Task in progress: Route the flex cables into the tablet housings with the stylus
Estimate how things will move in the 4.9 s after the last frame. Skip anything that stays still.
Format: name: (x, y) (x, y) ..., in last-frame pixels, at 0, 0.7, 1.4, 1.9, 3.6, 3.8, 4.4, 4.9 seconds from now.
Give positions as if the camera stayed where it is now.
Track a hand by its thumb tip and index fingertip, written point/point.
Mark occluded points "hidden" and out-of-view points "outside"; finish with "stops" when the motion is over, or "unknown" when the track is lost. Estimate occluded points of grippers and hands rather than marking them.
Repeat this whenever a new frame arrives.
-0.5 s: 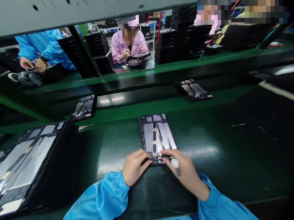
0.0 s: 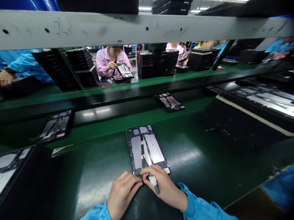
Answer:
black stylus with white tape: (154, 183) (151, 187) (164, 180) (168, 183) (250, 47) (187, 156) (163, 204) (160, 164)
left hand: (141, 182)/(143, 182) (134, 192)/(141, 182) (136, 189)/(142, 180) (136, 189)/(142, 180) (133, 197)/(147, 189) (139, 203)/(144, 196) outside (145, 219)/(151, 212)
right hand: (147, 180)/(141, 176) (150, 179)/(138, 176) (153, 176)/(145, 169) (157, 179)/(152, 179) (222, 57)/(219, 56) (171, 160)/(171, 161) (153, 215)/(159, 217) (150, 170)/(155, 172)

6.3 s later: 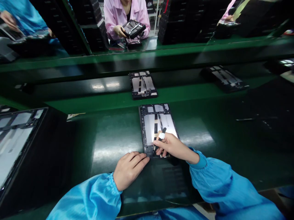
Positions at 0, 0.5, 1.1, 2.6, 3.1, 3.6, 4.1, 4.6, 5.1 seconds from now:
black stylus with white tape: (161, 136) (173, 143) (173, 142) (178, 130) (177, 128) (179, 145) (186, 147) (156, 161) (156, 163)
open tablet housing: (143, 84) (143, 84) (143, 84) hidden hidden (163, 135) (154, 135) (153, 138) (153, 137)
right hand: (150, 143)/(155, 144) (163, 144)/(166, 148) (163, 143)/(165, 147) (171, 126)/(162, 121) (170, 125)/(171, 114) (170, 158)/(172, 127) (172, 151)/(170, 133) (150, 157)/(143, 152) (153, 160)/(141, 155)

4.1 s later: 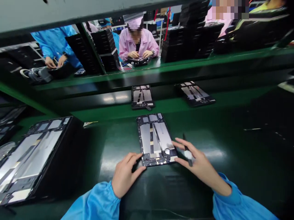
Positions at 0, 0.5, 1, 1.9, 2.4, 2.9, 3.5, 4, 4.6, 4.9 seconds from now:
black stylus with white tape: (187, 153) (159, 166) (158, 168) (157, 166) (169, 168) (177, 166) (184, 160) (177, 164) (173, 163) (181, 154)
left hand: (144, 165)/(143, 153) (150, 166)/(150, 164) (149, 167)/(147, 166) (141, 170)/(149, 164) (142, 169)/(149, 163) (140, 170)/(148, 165) (151, 185)/(159, 178) (160, 194)/(164, 182) stops
right hand: (174, 157)/(172, 140) (153, 162)/(146, 156) (156, 165)/(144, 158) (157, 162)/(145, 151) (158, 165)/(154, 163) (164, 162)/(160, 163) (167, 160)/(167, 161) (167, 166)/(169, 168) (163, 167)/(166, 171) (167, 156)/(170, 161)

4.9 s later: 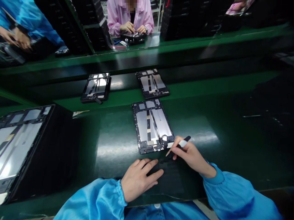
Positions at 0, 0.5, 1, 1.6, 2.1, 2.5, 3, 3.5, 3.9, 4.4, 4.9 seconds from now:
black stylus with white tape: (181, 144) (154, 131) (153, 132) (160, 131) (164, 137) (165, 136) (166, 136) (197, 126) (185, 123) (181, 126) (178, 128)
open tablet housing: (153, 126) (153, 126) (153, 126) (153, 126) (153, 126) (153, 126) (151, 123) (158, 106) (149, 74) (135, 80) (135, 80)
open tablet housing: (152, 83) (152, 83) (152, 83) (152, 83) (152, 83) (152, 83) (152, 83) (152, 83) (152, 83) (149, 109) (145, 136)
left hand: (157, 179)/(161, 170) (140, 159)/(143, 155) (140, 158)/(143, 154) (137, 159)/(145, 153) (137, 158)/(145, 153) (139, 157)/(147, 151) (142, 157)/(149, 150) (156, 129)/(160, 122) (135, 87)/(132, 84) unknown
right hand: (167, 147)/(170, 151) (143, 138)/(149, 139) (144, 139)/(148, 140) (150, 135)/(154, 138) (156, 139)/(158, 143) (156, 138)/(159, 143) (157, 137)/(160, 143) (186, 121)/(185, 125) (178, 118)/(173, 119) unknown

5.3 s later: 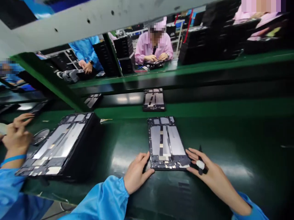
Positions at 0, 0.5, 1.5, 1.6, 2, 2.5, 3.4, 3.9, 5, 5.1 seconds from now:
black stylus with white tape: (200, 165) (172, 168) (172, 168) (171, 169) (170, 170) (186, 173) (181, 175) (189, 172) (168, 146) (168, 146)
left hand: (150, 170)/(152, 151) (157, 163)/(158, 162) (159, 166)/(158, 168) (158, 166)/(158, 167) (153, 170)/(159, 167) (156, 170)/(160, 166) (153, 169)/(159, 166) (166, 194)/(174, 191) (153, 171)/(156, 167) (153, 170)/(156, 168)
right hand: (188, 166)/(188, 150) (166, 163)/(159, 154) (165, 164)/(159, 156) (166, 164)/(158, 156) (167, 165)/(158, 156) (174, 167)/(167, 160) (168, 170)/(164, 169) (178, 175)/(181, 178) (158, 152)/(163, 153) (158, 151)/(163, 153)

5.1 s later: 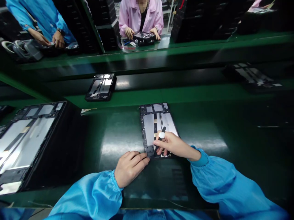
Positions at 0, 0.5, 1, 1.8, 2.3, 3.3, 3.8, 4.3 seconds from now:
black stylus with white tape: (161, 136) (161, 136) (161, 136) (175, 141) (174, 141) (174, 142) (180, 139) (204, 125)
open tablet housing: (158, 129) (158, 129) (158, 129) (158, 129) (158, 129) (158, 128) (159, 129) (139, 83)
left hand: (146, 162)/(149, 159) (146, 162)/(149, 159) (144, 162)/(151, 158) (145, 162)/(152, 158) (145, 161)/(154, 156) (151, 162)/(157, 154) (156, 166)/(158, 158) (136, 98)/(140, 91)
right hand: (151, 143)/(155, 144) (150, 144)/(155, 145) (151, 144)/(154, 145) (163, 143)/(167, 148) (163, 143)/(166, 148) (163, 144)/(166, 148) (169, 139)/(170, 142) (199, 118)/(191, 114)

